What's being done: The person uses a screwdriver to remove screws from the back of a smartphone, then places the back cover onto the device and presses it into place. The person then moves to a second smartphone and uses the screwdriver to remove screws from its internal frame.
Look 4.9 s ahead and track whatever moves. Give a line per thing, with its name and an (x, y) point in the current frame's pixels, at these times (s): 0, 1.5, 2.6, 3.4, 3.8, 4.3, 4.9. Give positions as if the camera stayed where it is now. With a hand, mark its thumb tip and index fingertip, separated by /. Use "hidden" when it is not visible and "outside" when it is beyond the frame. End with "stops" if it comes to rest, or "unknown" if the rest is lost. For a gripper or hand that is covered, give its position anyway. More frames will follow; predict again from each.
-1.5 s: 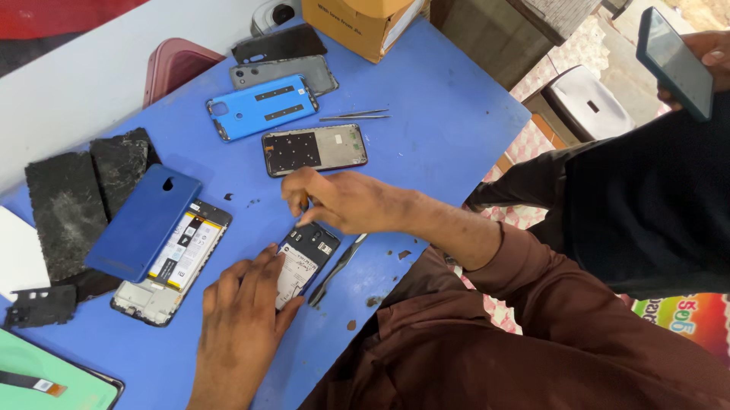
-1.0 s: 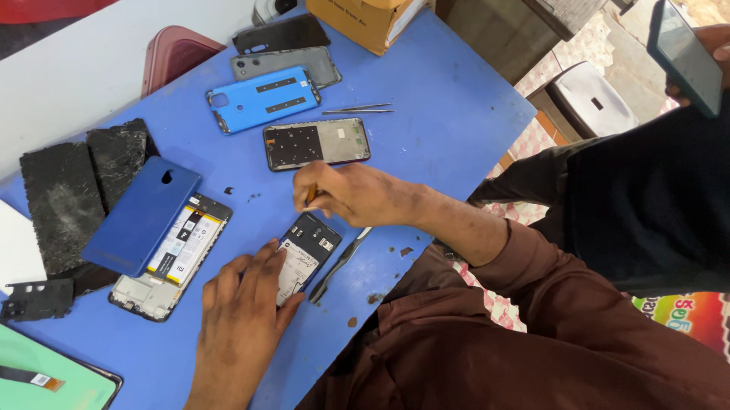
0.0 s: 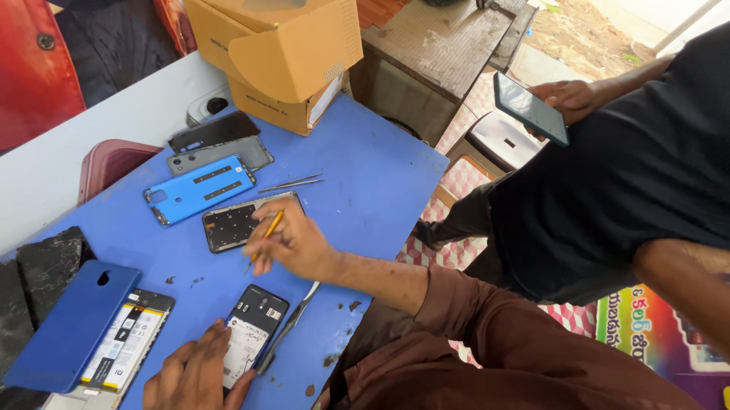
orange precision screwdriver: (269, 231) (345, 185) (334, 201) (335, 204) (334, 203) (334, 205) (343, 196)
black smartphone with white label: (246, 336) (243, 312) (245, 310) (248, 310) (248, 311) (264, 294) (251, 308)
left hand: (248, 375)/(223, 329) (239, 349)/(205, 301) (230, 327)/(196, 302) (227, 326)/(195, 302) (226, 324)/(196, 304) (252, 309)/(245, 289) (294, 227)/(292, 230)
right hand: (254, 244)/(258, 214) (355, 168)/(354, 163) (335, 206)/(341, 181) (337, 208)/(341, 183) (335, 207)/(341, 184) (327, 204)/(339, 182) (340, 187)/(350, 175)

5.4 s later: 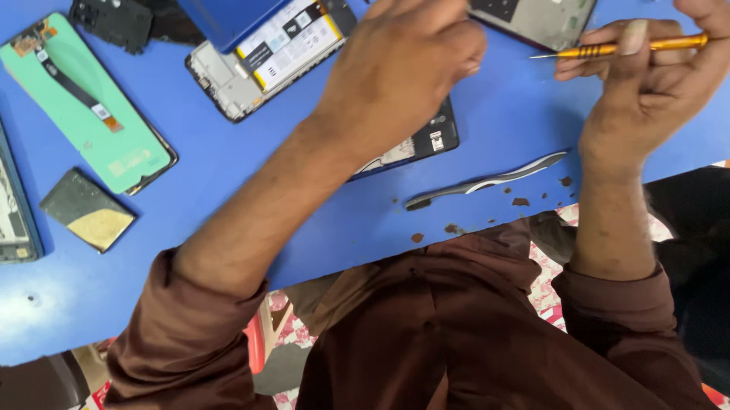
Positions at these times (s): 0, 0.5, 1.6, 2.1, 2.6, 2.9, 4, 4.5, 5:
orange precision screwdriver: (622, 49) (556, 82) (548, 77) (542, 70) (541, 73) (539, 80) (494, 117) (487, 115) (484, 119)
left hand: (458, 70)/(452, 63) (413, 80)/(402, 77) (396, 87)/(383, 88) (408, 106)/(399, 115) (405, 126)/(400, 120) (407, 124)/(403, 119) (404, 123)/(397, 125) stops
right hand: (633, 50)/(668, 18) (562, 86)/(582, 54) (570, 69)/(540, 61) (560, 66)/(541, 57) (557, 68)/(548, 54) (553, 75)/(551, 55) (494, 109)/(523, 87) (488, 110)/(512, 84) (481, 111)/(513, 87)

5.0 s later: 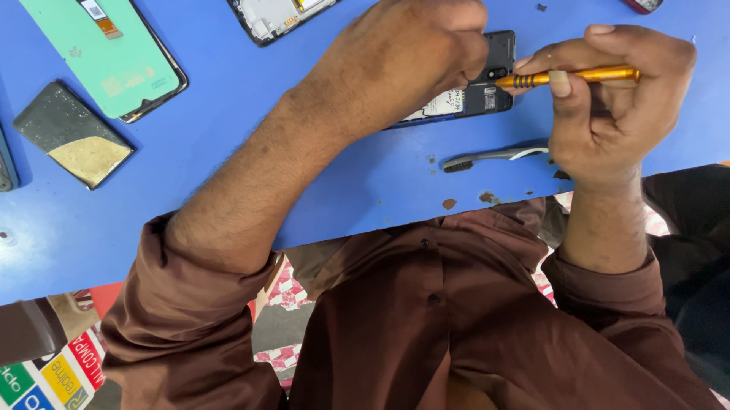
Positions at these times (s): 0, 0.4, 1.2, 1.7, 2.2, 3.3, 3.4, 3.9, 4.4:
orange precision screwdriver: (559, 79) (556, 78) (554, 84) (557, 82) (563, 93) (555, 98) stops
left hand: (463, 74)/(445, 76) (469, 68)/(441, 74) (473, 65)/(443, 76) (474, 70)/(451, 72) (477, 85)/(468, 75) (464, 56)/(453, 33) (462, 55)/(453, 34) (466, 47)/(449, 35) (468, 47)/(447, 35)
right hand: (559, 69)/(604, 43) (555, 68)/(599, 46) (553, 73)/(597, 45) (557, 76)/(604, 47) (565, 81)/(599, 53) (543, 78)/(571, 56) (544, 82)/(567, 57) (545, 81)/(568, 58) (547, 80)/(575, 58)

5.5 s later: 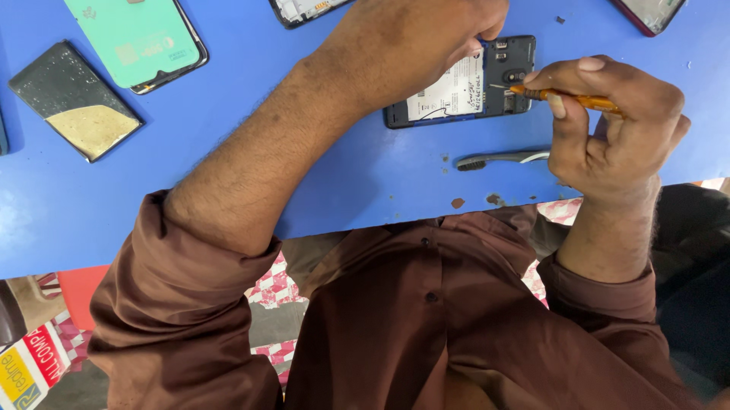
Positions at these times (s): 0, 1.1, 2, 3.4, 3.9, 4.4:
orange precision screwdriver: (567, 98) (556, 87) (558, 82) (577, 87) (594, 82) (576, 82)
black smartphone with white label: (460, 84) (459, 87) (463, 88) (474, 95) stops
left hand: (478, 42)/(471, 35) (477, 45)/(468, 38) (488, 48)/(475, 36) (483, 57)/(478, 32) unknown
right hand: (555, 86)/(594, 66) (522, 89)/(581, 55) (507, 89)/(579, 47) (507, 99)/(601, 60) (522, 100)/(629, 54) (523, 96)/(612, 66)

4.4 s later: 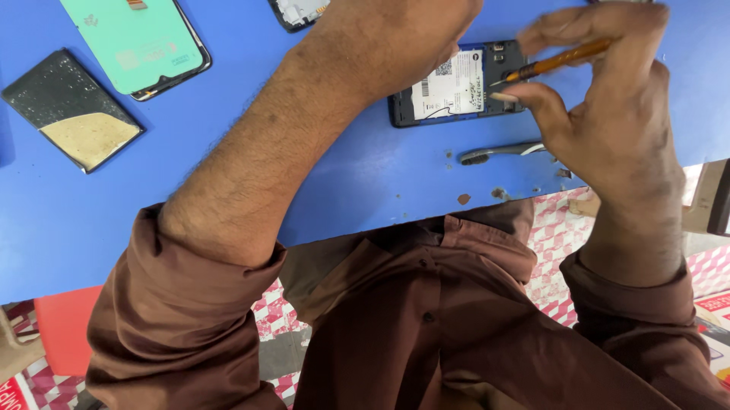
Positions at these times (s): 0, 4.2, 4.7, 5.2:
orange precision screwdriver: (553, 63) (532, 76) (537, 75) (548, 74)
black smartphone with white label: (459, 84) hidden hidden (462, 64)
right hand: (505, 82)/(584, 42) (514, 68)/(561, 56) (537, 55)/(565, 58) (520, 70)/(570, 67)

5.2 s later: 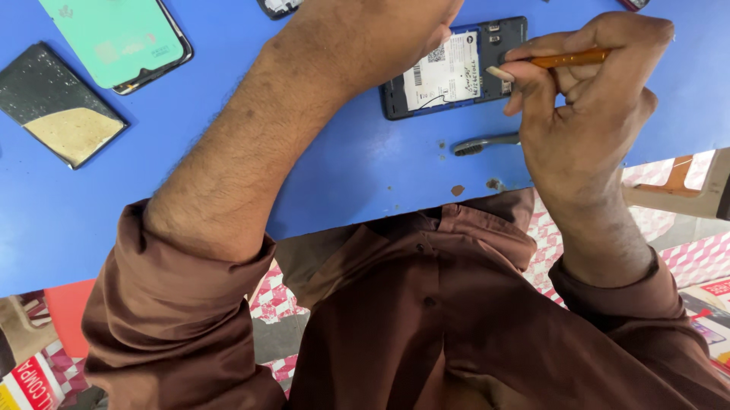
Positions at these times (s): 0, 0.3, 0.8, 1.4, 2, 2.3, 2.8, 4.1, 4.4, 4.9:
orange precision screwdriver: (559, 60) (676, 36) (702, 50) (566, 81) (583, 39) outside outside outside (535, 42) (620, 236)
black smartphone with white label: (454, 69) (604, 74) stops
left hand: (431, 4)/(412, 21) (432, 15)/(418, 16) (487, 31)/outside (565, 137)/(570, 104) (578, 55)/(580, 35) outside outside outside (535, 76)/(556, 34) (567, 257)/(614, 227)
right hand: (528, 55)/(584, 53) (653, 52)/(692, 40) outside (556, 144)/(597, 107) (602, 130)/(590, 152) (591, 241)/(579, 237) (496, 220)/(512, 196) (534, 172)/(526, 165) (556, 261)/(541, 238) (560, 193)/(604, 190)

